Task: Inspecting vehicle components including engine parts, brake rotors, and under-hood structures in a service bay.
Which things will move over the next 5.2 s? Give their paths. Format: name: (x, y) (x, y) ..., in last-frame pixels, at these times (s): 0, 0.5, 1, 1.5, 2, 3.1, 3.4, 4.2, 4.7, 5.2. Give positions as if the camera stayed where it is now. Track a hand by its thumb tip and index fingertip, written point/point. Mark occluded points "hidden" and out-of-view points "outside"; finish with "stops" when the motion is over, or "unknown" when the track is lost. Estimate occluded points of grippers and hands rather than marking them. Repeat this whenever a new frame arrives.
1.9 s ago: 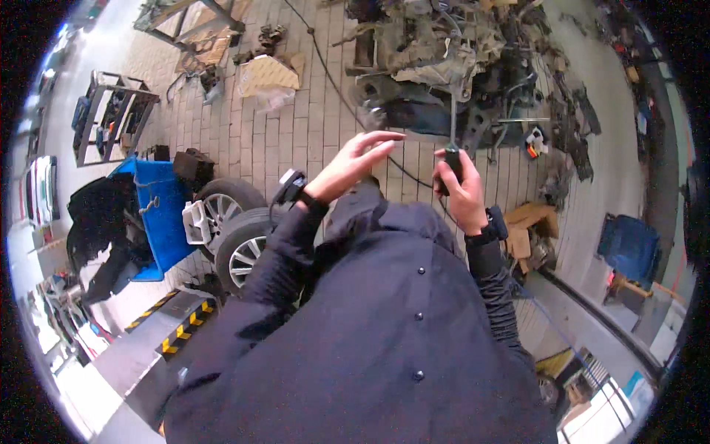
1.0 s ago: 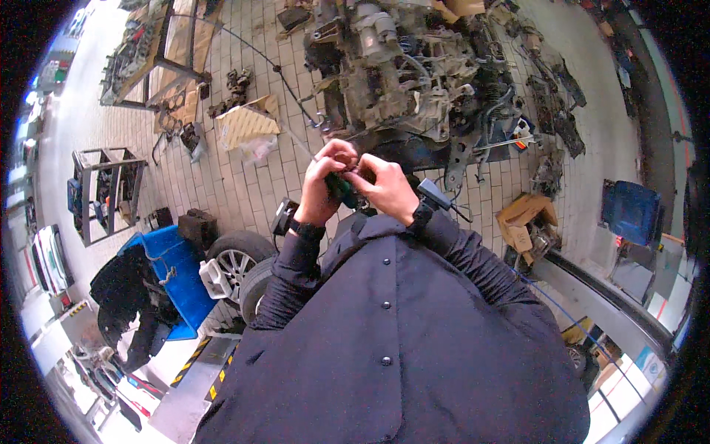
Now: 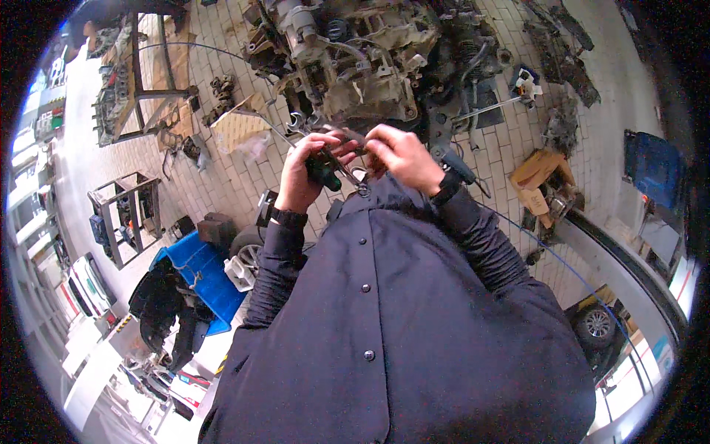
screwdriver with green-black handle: (300, 151) (271, 199) (281, 221) (291, 240) hidden (310, 250) (314, 257) (310, 253) (303, 247) (305, 249)
silver combination wrench: (330, 154) (266, 191) (276, 210) (284, 228) (294, 245) (310, 257) (314, 264) (311, 260) (303, 252) (305, 256)
slim silver combination wrench: (352, 135) (427, 83) (426, 69) (415, 62) (418, 65) (430, 66) (437, 67) (422, 81) (424, 79) (427, 75)
left hand: (317, 142)/(333, 140) (273, 187)/(282, 185) (298, 256)/(302, 254) (291, 222)/(299, 221) (303, 241)/(307, 246) (314, 244)/(316, 252) (312, 246)/(319, 257) (316, 247)/(318, 256) (309, 241)/(307, 252) (311, 247)/(312, 255)
right hand: (373, 145)/(371, 145) (444, 81)/(446, 80) (422, 69)/(425, 69) (407, 66)/(414, 63) (411, 64)/(418, 60) (432, 57)/(437, 58) (443, 57)/(447, 58) (423, 75)/(425, 72) stops

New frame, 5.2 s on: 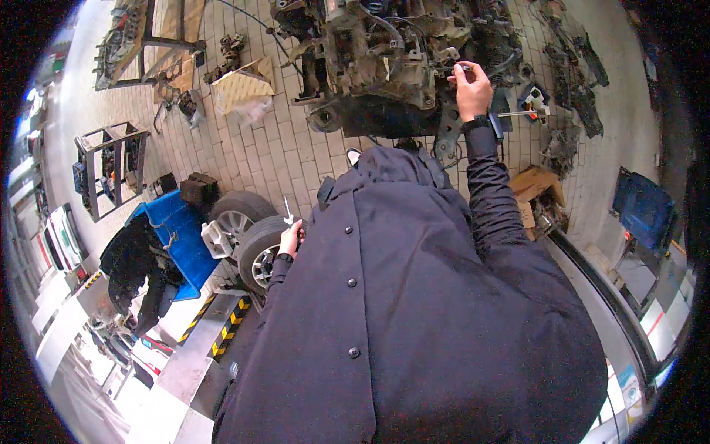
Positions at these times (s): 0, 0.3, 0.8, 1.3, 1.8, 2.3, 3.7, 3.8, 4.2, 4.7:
slim silver combination wrench: (456, 69) (454, 68) (459, 68) (454, 64) (447, 65) (454, 64) (445, 59) (447, 59) (446, 58) (457, 70)
right hand: (457, 65)/(458, 65) (453, 64)/(454, 63) (459, 63)/(459, 63) (451, 63)/(453, 61) (443, 63)/(445, 64) (450, 61)/(452, 62) (438, 58)/(444, 56) (445, 57)/(448, 56) (440, 58)/(444, 56) (473, 68)/(473, 67)

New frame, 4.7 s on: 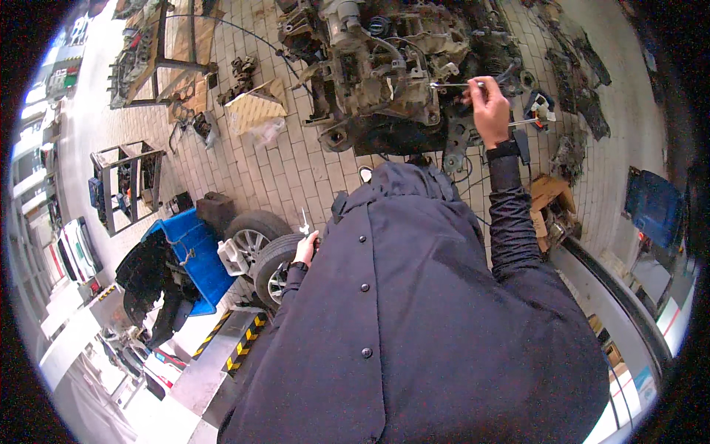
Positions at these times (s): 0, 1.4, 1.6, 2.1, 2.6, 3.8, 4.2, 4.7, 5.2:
slim silver combination wrench: (457, 85) (432, 71) (424, 73) (420, 70) hidden (431, 63) (415, 67) (425, 64) (437, 62)
left hand: (318, 231)/(315, 238) (319, 235)/(319, 242) (320, 236)/(321, 243) (322, 238)/(323, 245) (320, 241)/(320, 247) (323, 246)/(319, 236) (312, 244)/(309, 239) (319, 241)/(319, 234) (316, 234)/(319, 244)
right hand: (472, 82)/(472, 82) (422, 70)/(426, 68) (411, 74)/(416, 70) (413, 72)/(418, 68) (428, 66)/(432, 63) (427, 66)/(432, 62) (396, 69)/(403, 61) (418, 64)/(424, 60) (429, 63)/(435, 60)

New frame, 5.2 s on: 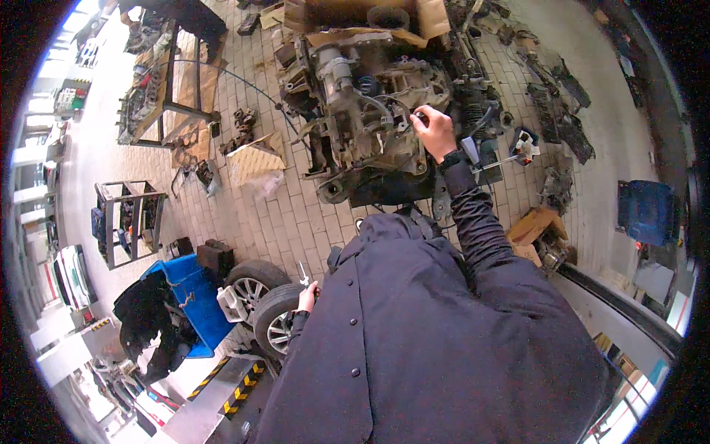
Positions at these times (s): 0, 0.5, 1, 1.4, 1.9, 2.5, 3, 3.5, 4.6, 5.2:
right hand: (413, 117)/(418, 113) (406, 118)/(411, 113) (397, 121)/(402, 116) (415, 117)/(421, 115) (413, 118)/(418, 115) (406, 119)/(412, 116) (396, 124)/(400, 120) (401, 120)/(406, 115) (415, 117)/(420, 113) (414, 113)/(420, 110)

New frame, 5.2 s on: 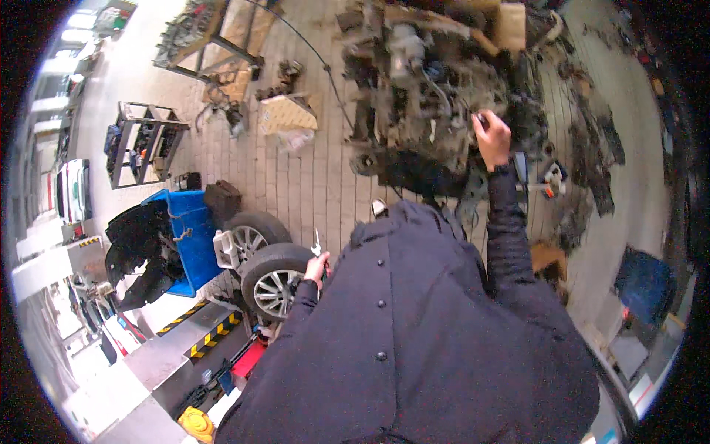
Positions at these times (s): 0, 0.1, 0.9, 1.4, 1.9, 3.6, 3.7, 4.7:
screwdriver with green-black handle: (318, 251) (325, 253) (326, 249) (329, 250) (328, 247) (330, 248) (330, 248) (333, 258)
silver combination wrench: (317, 259) (322, 260) (324, 256) (327, 256) (326, 254) (328, 256) (328, 256) (330, 265)
slim silver combination wrench: (481, 118) (482, 124) (471, 122) (480, 123) (465, 120) (485, 123) stops
right hand: (477, 118)/(483, 116) (475, 120)/(481, 120) (467, 122)/(472, 121) (478, 120)/(481, 120) (463, 121)/(467, 119) (481, 121)/(484, 119) stops

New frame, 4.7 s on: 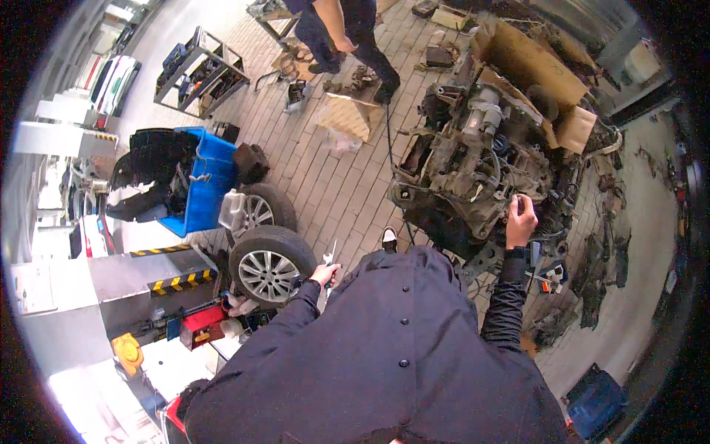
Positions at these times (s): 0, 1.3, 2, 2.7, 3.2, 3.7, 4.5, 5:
screwdriver with green-black handle: (332, 262) (331, 253) (330, 252) (328, 248) (326, 248) (326, 245) (328, 250) (330, 253)
silver combination wrench: (326, 268) (325, 258) (324, 257) (323, 254) (321, 255) (320, 252) (323, 255) (325, 259)
slim silver combination wrench: (518, 200) (507, 191) (504, 188) (509, 189) (520, 197) (510, 192) (533, 201) (478, 198)
left hand: (340, 264)/(335, 271) (339, 257)/(335, 265) (337, 256)/(333, 262) (336, 254)/(330, 259) (334, 255)/(328, 261) (334, 252)/(328, 258) (336, 254)/(329, 260) (338, 257)/(334, 263)
right hand: (516, 197)/(518, 197) (505, 188)/(509, 187) (501, 186)/(507, 182) (505, 186)/(510, 185) (516, 193)/(518, 195) (507, 190)/(512, 190) (532, 198)/(535, 201) (488, 216)/(484, 209)

